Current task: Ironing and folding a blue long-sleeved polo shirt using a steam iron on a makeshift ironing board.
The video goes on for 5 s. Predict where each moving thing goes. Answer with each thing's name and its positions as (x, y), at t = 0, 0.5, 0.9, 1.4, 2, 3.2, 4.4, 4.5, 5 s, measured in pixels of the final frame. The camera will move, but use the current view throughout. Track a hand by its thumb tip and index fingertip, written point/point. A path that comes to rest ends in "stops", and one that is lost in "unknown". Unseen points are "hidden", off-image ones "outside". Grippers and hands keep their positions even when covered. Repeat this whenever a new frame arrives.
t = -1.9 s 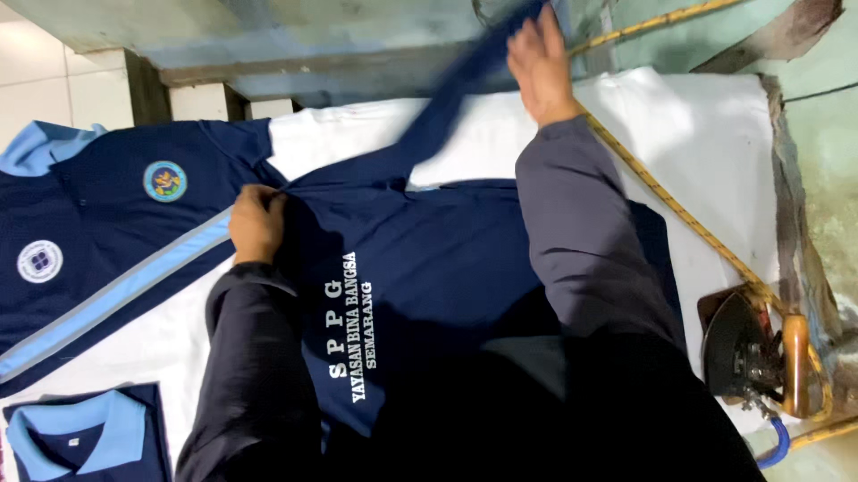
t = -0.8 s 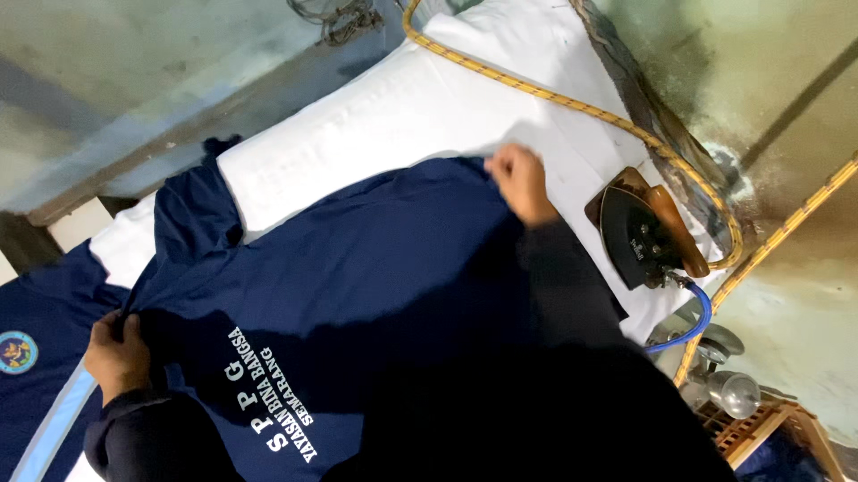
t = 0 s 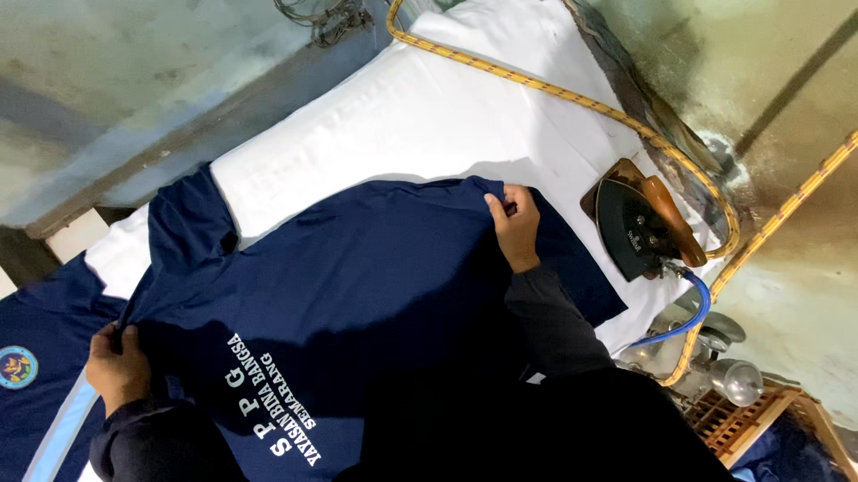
navy long-sleeved polo shirt: (362, 328) (363, 321) (368, 314) (374, 308) (365, 302) (385, 304) (349, 294) (352, 289) (368, 289)
left hand: (131, 325)/(118, 323) (114, 310)/(123, 334) (109, 290)/(97, 301) (80, 265)/(70, 275) (220, 355)/(193, 338) (239, 229)/(225, 222) (385, 468)/(342, 449) outside/(329, 473) outside
right hand: (489, 195)/(498, 199) (470, 141)/(468, 130) (464, 85)/(486, 92) (463, 86)/(472, 86) (453, 187)/(453, 155) (435, 130)/(438, 99) (598, 291)/(608, 287) (597, 295)/(609, 284) (524, 287)/(533, 255)

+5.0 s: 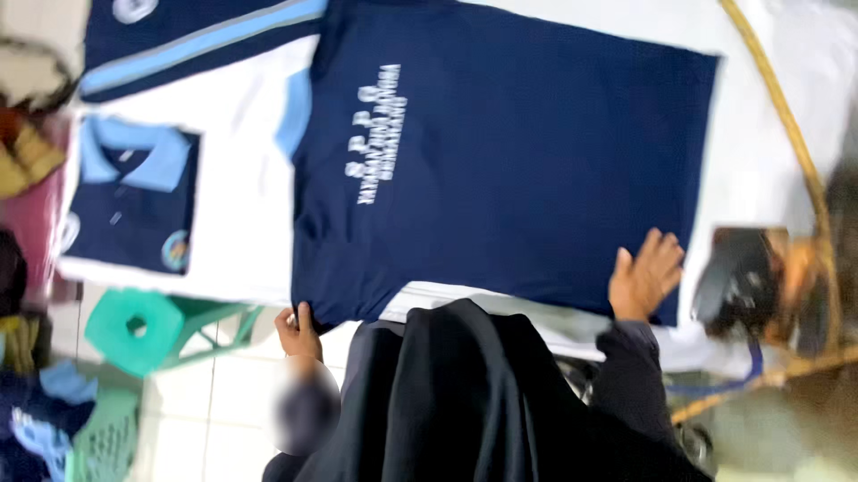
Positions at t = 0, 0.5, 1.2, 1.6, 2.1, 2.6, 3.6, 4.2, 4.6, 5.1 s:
navy long-sleeved polo shirt: (489, 161) (491, 165) (491, 165) (485, 158) (473, 139) (476, 153) (490, 158) (490, 136) (494, 133) (476, 123)
left hand: (297, 306)/(288, 311) (248, 245)/(233, 239) (290, 64)/(280, 54) (314, 17)/(307, 25) (339, 160)/(319, 132) (304, 233)/(290, 237) (315, 352)/(314, 345) (215, 229)/(209, 161) (285, 121)/(298, 125) (357, 196)/(354, 187)
right hand: (621, 249)/(655, 231) (620, 251)/(652, 232) (619, 249)/(651, 233) (617, 249)/(650, 233) (617, 251)/(650, 234) (619, 272)/(648, 256) (647, 335)/(651, 309) (721, 255)/(718, 262) (687, 205)/(690, 192) (382, 189)/(383, 156)

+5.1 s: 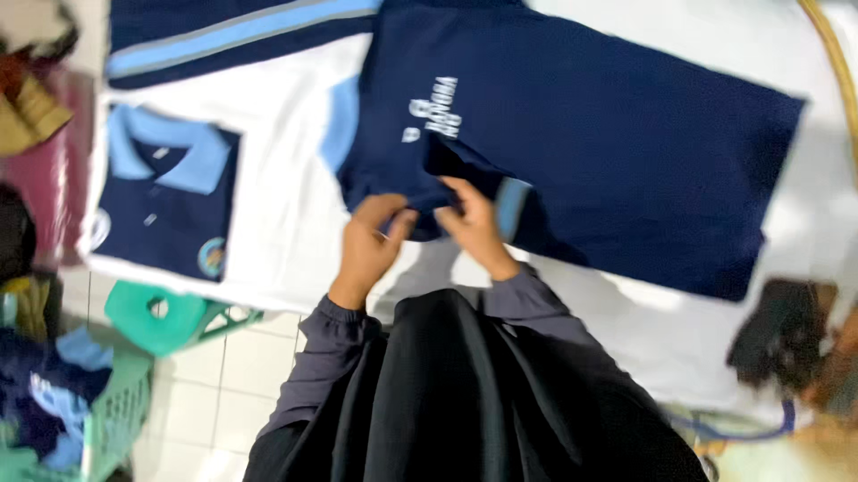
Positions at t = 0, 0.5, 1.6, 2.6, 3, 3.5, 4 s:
left hand: (411, 221)/(408, 212) (343, 200)/(344, 188) (460, 201)/(459, 170) (557, 239)/(565, 191) (442, 176)/(423, 138) (412, 161)/(388, 118) (460, 139)/(463, 113)
right hand: (435, 213)/(441, 177) (505, 62)/(508, 66) (676, 258)/(684, 240) (690, 254)/(727, 238) (685, 255)/(724, 236) (461, 159)/(456, 140) (502, 126)/(488, 113)

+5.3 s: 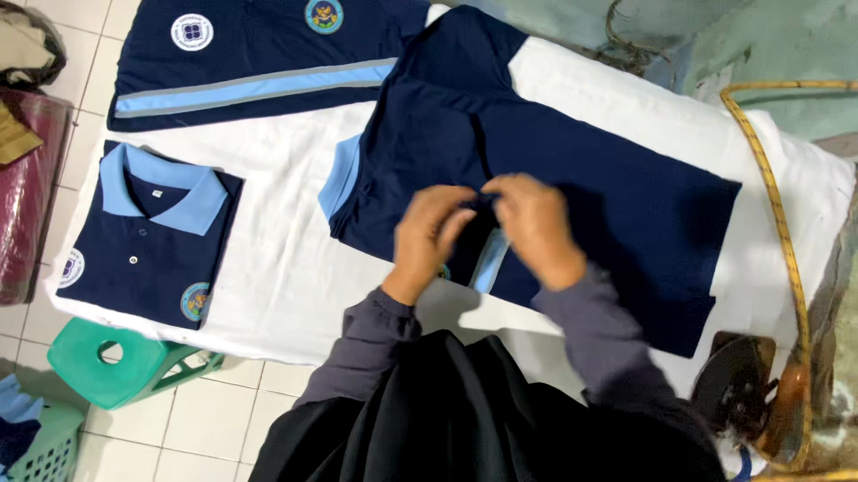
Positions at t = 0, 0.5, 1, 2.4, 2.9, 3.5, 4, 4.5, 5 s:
navy long-sleeved polo shirt: (523, 208) (534, 209) (538, 208) (533, 207) (533, 207) (533, 207) (533, 207) (528, 208) (531, 232)
left hand: (466, 209)/(464, 194) (366, 212)/(354, 193) (359, 212)/(352, 209) (528, 236)/(526, 190) (473, 238)/(459, 195) (329, 147)/(325, 143) (347, 132)/(332, 120) (373, 125)/(375, 111) (357, 125)/(365, 126)

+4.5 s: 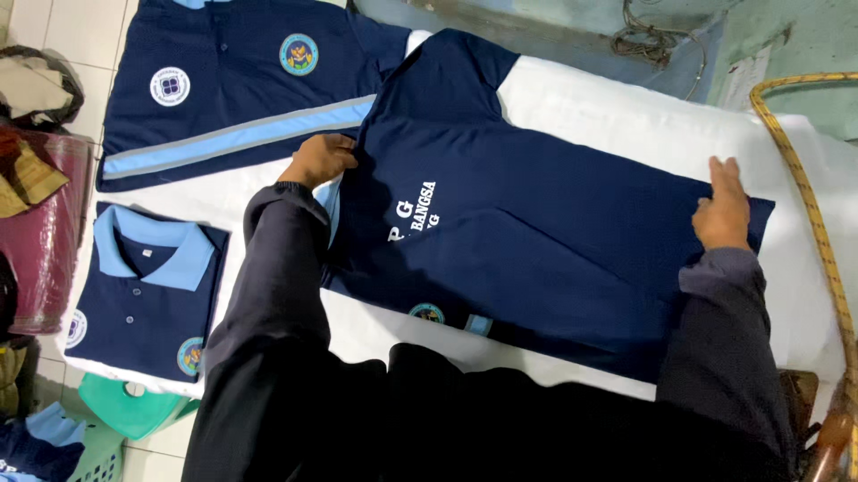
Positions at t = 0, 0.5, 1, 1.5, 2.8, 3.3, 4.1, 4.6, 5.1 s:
navy long-sleeved polo shirt: (530, 234) (532, 263) (526, 261) (512, 249) (511, 270) (525, 275) stops
left hand: (355, 165)/(358, 148) (342, 163)/(350, 164) (355, 169)/(359, 161) (351, 165)/(356, 160) (488, 274)/(493, 260) (506, 244)/(513, 233) (376, 194)/(374, 171) (347, 212)/(371, 186) (347, 214)/(373, 194)
right hand: (706, 201)/(711, 163) (725, 297)/(717, 274) (602, 160)/(601, 153) (511, 133)/(513, 120) (723, 336)/(726, 322) (695, 304)/(713, 288) (668, 306)/(675, 293) (431, 396)/(428, 379) (605, 400)/(612, 392)

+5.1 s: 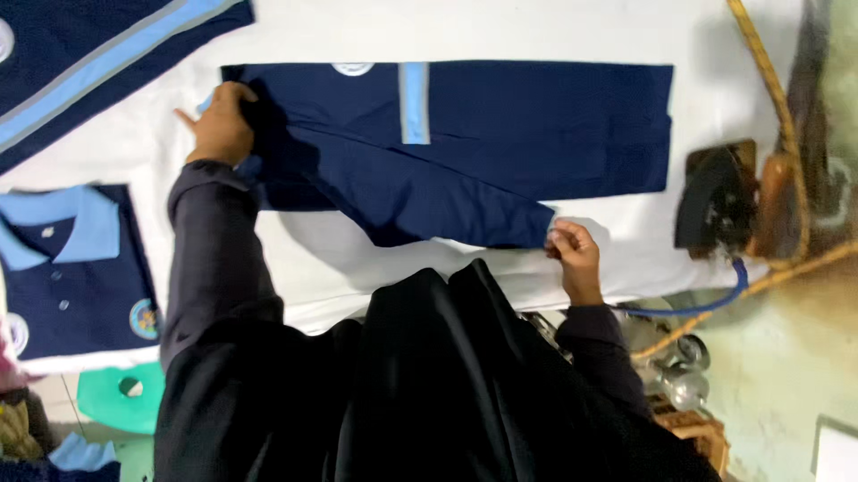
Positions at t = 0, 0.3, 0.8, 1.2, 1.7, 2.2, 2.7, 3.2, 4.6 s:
steam iron with wooden handle: (735, 204) (735, 204) (735, 204) (735, 204) (735, 204) (735, 204) (735, 204) (735, 204) (570, 133)
left hand: (233, 129)/(254, 99) (228, 134)/(251, 101) (102, 75)/(112, 58) (221, 94)/(242, 90) (235, 107)/(244, 96) (250, 98)/(250, 93) (390, 150)/(364, 102) (426, 193)/(389, 135) (414, 190)/(376, 135)
right hand: (555, 232)/(560, 223) (541, 227)/(545, 234) (523, 220)/(535, 219) (590, 234)/(578, 244) (616, 154)/(616, 138) (598, 121)/(608, 96) (556, 130)/(586, 103) (645, 145)/(687, 126) (585, 134)/(589, 116)

